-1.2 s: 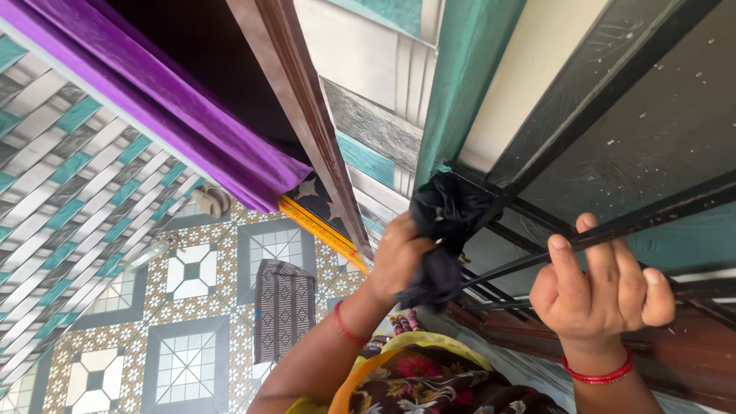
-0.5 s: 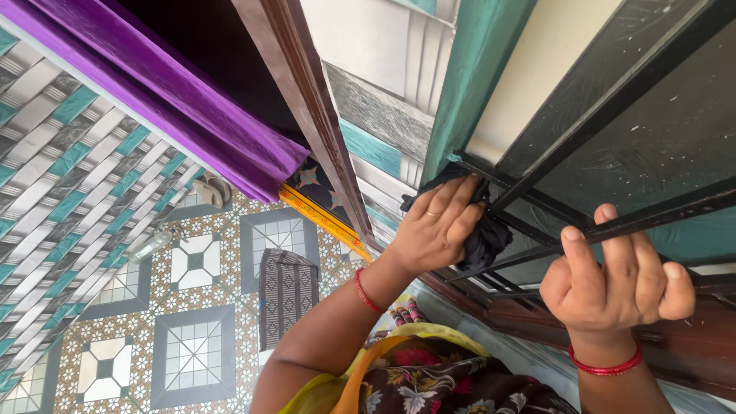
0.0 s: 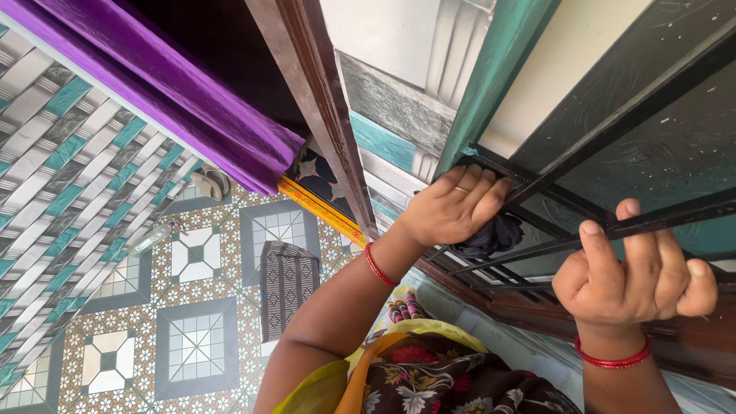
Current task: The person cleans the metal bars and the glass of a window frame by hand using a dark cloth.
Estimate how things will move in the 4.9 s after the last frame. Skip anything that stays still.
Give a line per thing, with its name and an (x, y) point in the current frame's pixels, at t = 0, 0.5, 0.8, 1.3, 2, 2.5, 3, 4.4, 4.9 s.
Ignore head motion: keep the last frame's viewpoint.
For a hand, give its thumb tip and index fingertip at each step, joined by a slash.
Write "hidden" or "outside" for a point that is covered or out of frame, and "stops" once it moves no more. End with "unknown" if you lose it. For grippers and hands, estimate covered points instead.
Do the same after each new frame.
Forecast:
dark cloth: (483, 228) (469, 235) (490, 256) (504, 247) (529, 252) (525, 246) (495, 255) (442, 258) (480, 257)
left hand: (488, 200)/(504, 176) (469, 221)/(483, 204) (491, 242)/(494, 222) (501, 241)/(528, 219) (535, 232)/(562, 206) (528, 231)/(556, 215) (498, 253)/(521, 231) (450, 250)/(430, 216) (497, 267)/(482, 235)
right hand: (608, 243)/(595, 220) (607, 239)/(594, 215) (607, 239)/(593, 212) (602, 239)/(590, 215) (640, 303)/(660, 297) (664, 263)/outside (673, 250)/outside (667, 257)/outside unknown

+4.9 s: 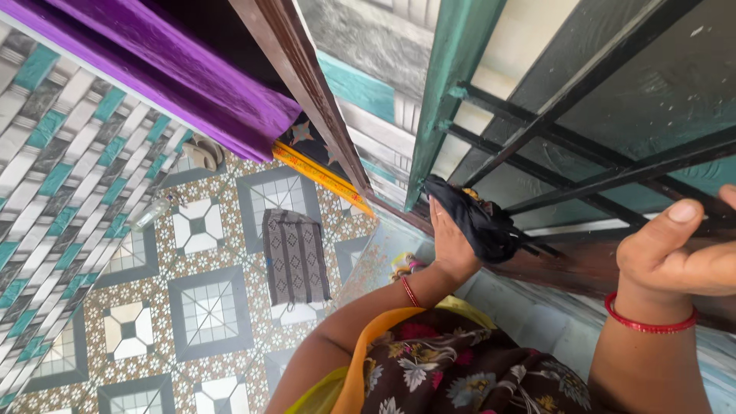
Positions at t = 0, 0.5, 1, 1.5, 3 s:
dark cloth: (476, 221) (497, 233) (524, 224) (497, 236) (491, 233)
left hand: (494, 230)/(478, 198) (517, 244)/(496, 189) (535, 229)/(530, 194) (511, 229)/(508, 198) (504, 231)/(499, 203)

